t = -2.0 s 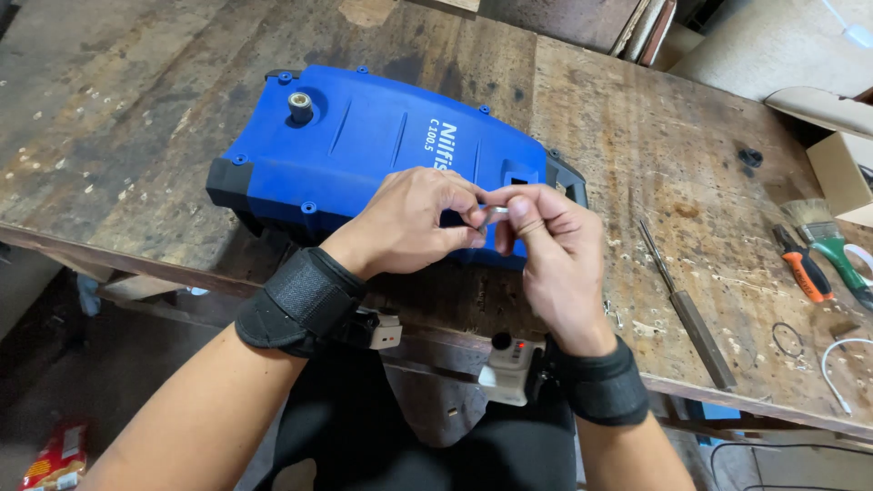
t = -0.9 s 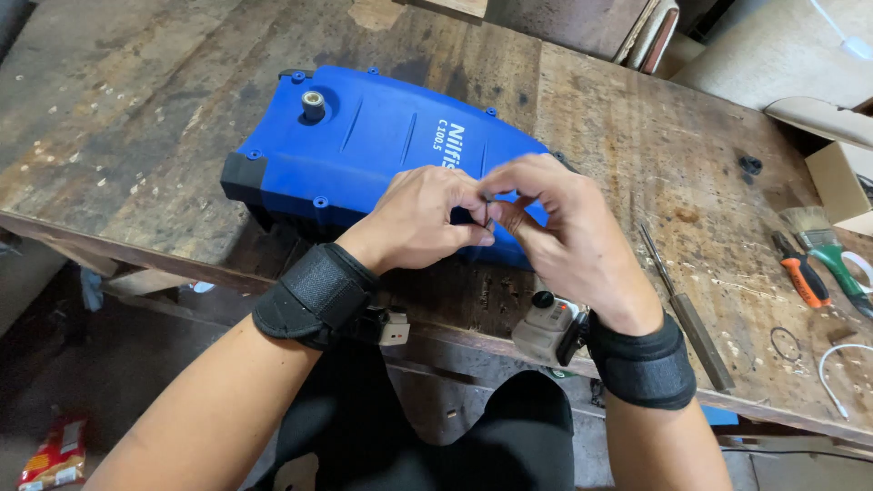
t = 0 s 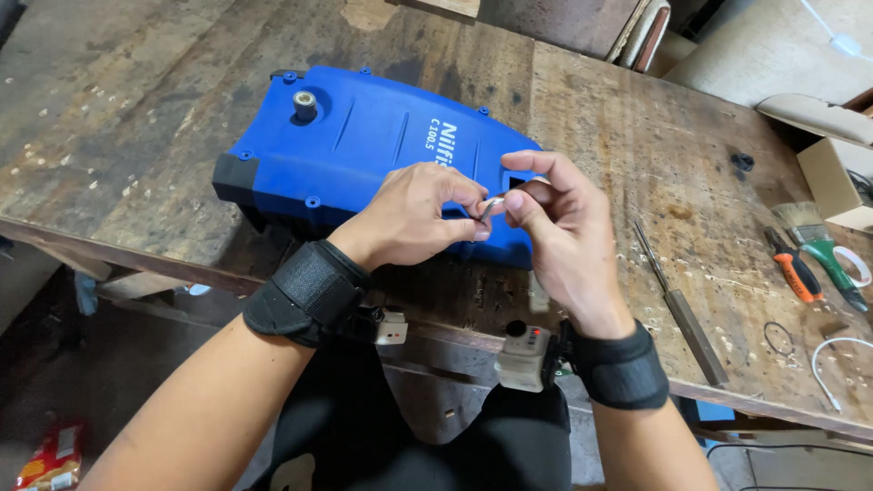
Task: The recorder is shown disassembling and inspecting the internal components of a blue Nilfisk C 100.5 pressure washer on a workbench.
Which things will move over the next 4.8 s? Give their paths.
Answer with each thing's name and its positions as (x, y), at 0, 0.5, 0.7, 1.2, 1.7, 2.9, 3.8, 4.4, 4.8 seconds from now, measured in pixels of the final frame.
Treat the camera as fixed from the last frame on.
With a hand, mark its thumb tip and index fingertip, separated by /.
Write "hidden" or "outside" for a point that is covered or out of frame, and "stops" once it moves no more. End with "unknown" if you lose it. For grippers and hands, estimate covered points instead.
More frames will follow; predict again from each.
small metal hex key: (494, 203) (499, 195) (484, 205) (488, 204) (493, 203) (470, 207) (479, 194) (499, 197) (460, 220)
left hand: (482, 235)/(476, 226) (486, 233)/(473, 215) (489, 233)/(472, 218) (484, 235)/(475, 217) (487, 237)/(477, 219) (488, 233)/(487, 205) (488, 236)/(479, 210) stops
right hand: (508, 194)/(508, 163) (495, 197)/(508, 202) (494, 196)/(511, 199) (506, 226)/(477, 222) (510, 200)/(505, 158) (482, 216)/(483, 203) (483, 205)/(475, 193) (510, 187)/(504, 161) (466, 206)/(467, 206)

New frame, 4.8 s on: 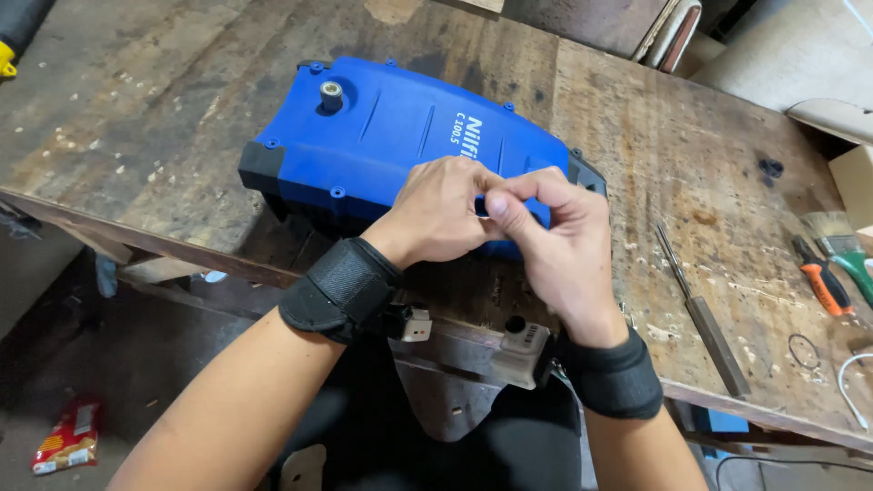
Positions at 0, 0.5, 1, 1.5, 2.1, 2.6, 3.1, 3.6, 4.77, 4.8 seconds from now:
blue Nilfisk pressure washer: (416, 143) (416, 143) (416, 143) (416, 143) (416, 143) (416, 143) (416, 143) (416, 143) (420, 164) (416, 163)
small metal hex key: (484, 214) (528, 192) (492, 205) (518, 198) (504, 210) (648, 248) (765, 336) (764, 335) (745, 337) (741, 336)
left hand: (512, 227)/(497, 206) (516, 234)/(503, 210) (514, 225)/(508, 196) (513, 233)/(496, 216) (520, 233)/(509, 202) (512, 233)/(501, 224) (511, 221)/(491, 206) (614, 303)/(585, 281) (585, 278)/(603, 239) (577, 275)/(596, 230)
right hand: (491, 201)/(492, 200) (538, 194)/(530, 167) (498, 209)/(495, 201) (549, 197)/(531, 174) (509, 209)/(500, 202) (679, 246)/(677, 233) (807, 334)/(810, 326) (797, 327)/(804, 317) (762, 323)/(775, 306) (759, 321)/(771, 304)

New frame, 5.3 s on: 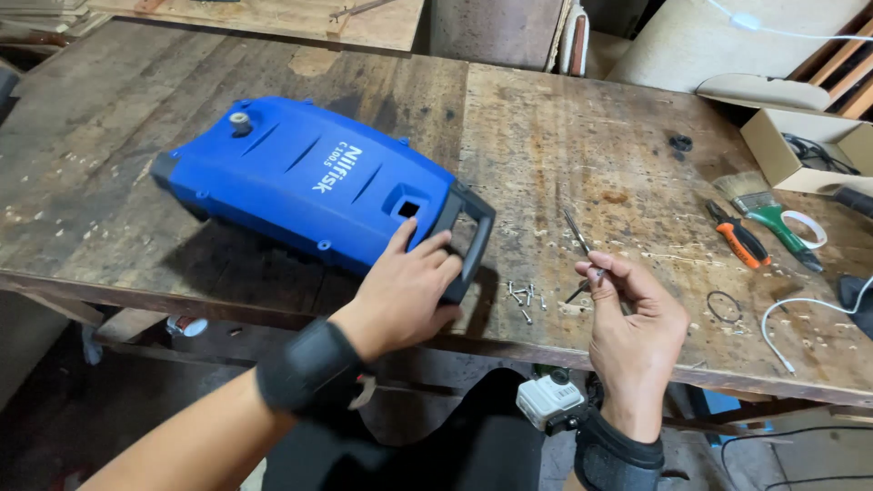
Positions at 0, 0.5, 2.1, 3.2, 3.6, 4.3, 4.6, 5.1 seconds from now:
small metal hex key: (582, 286) (466, 292) hidden hidden (400, 207) (382, 299) stops
left hand: (454, 318)/(453, 273) (360, 347)/(361, 284) outside outside/(829, 176) (392, 229)/(384, 225) (374, 316)/(376, 303) (374, 319)/(377, 308) (371, 317)/(374, 309)
right hand: (595, 271)/(595, 256) (469, 286)/(469, 266) unknown

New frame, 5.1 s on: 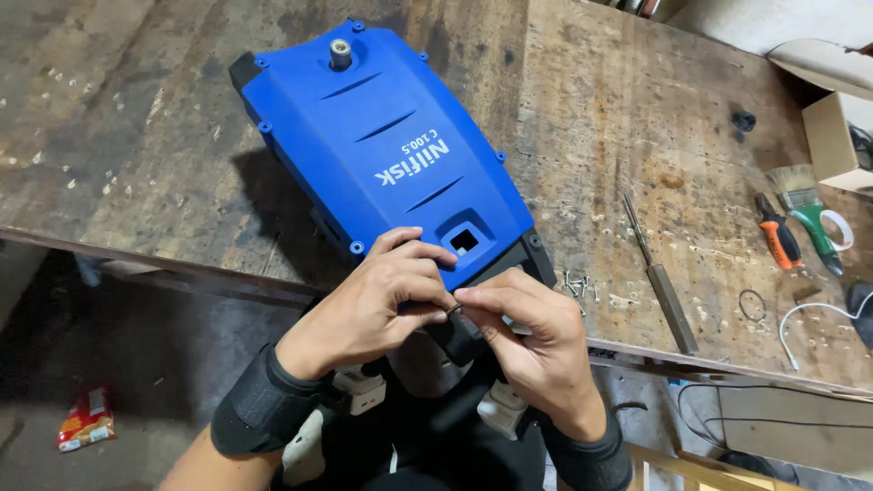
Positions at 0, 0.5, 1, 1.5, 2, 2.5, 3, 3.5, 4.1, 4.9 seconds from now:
small metal hex key: (456, 308) (461, 304) (466, 304) (460, 298) (457, 306) (453, 316) (458, 310) (473, 352) (454, 307) (454, 319)
right hand: (473, 312)/(462, 293) (480, 297)/(463, 287) (467, 285)/(450, 292) (465, 303)/(454, 282) (457, 316)/(440, 309) (444, 318)/(466, 305) (471, 320)/(463, 297) (471, 299)/(467, 283) (466, 318)/(467, 294) (462, 306)/(457, 299)

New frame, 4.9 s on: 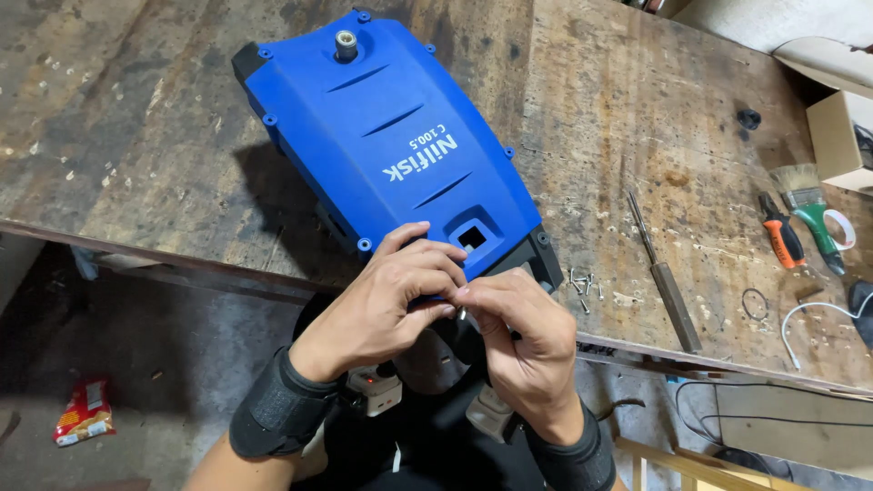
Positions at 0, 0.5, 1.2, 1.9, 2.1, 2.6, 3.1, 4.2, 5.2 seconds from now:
small metal hex key: (461, 312) (459, 321) (466, 317) (468, 319) (468, 320) (469, 321) (468, 294) hidden hidden
right hand: (469, 300)/(464, 292) (466, 307)/(458, 300) (478, 318)/(466, 303) (456, 327)/(446, 321) (443, 338)/(452, 314) (455, 331)/(465, 278) (473, 300)/(467, 281) (458, 334)/(456, 293) (452, 313)/(436, 283)

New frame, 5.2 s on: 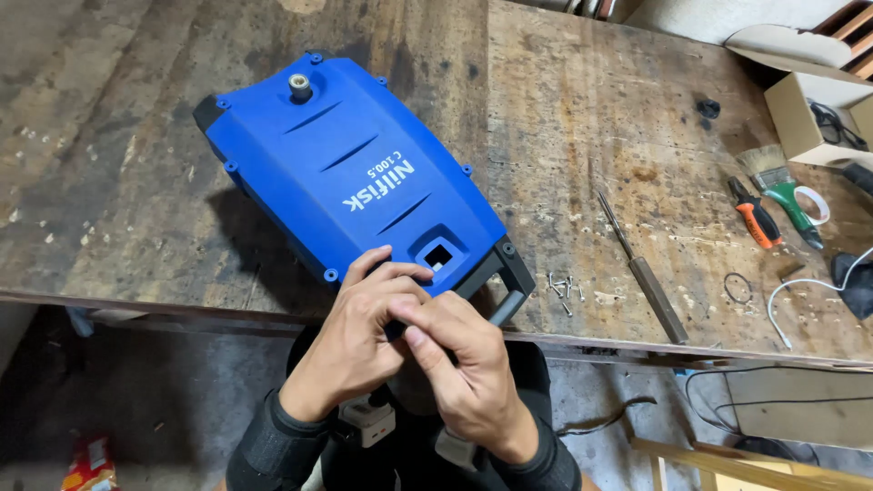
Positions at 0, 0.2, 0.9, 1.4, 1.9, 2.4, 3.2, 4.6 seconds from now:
small metal hex key: hidden hidden (458, 314) (436, 302) hidden hidden (450, 342) hidden
left hand: (418, 333)/(419, 324) (427, 338)/(427, 324) (434, 336)/(424, 333) (431, 330)/(418, 326) (433, 339)/(423, 325) (425, 337)/(418, 329) (421, 335)/(422, 326) (402, 325)/(394, 320)
right hand: (416, 333)/(398, 305) (411, 345)/(398, 334) (453, 317)/(448, 307) (440, 308)/(426, 294) (410, 343)/(407, 327) (416, 352)/(411, 313) (446, 349)/(433, 338) (670, 325)/(662, 318)

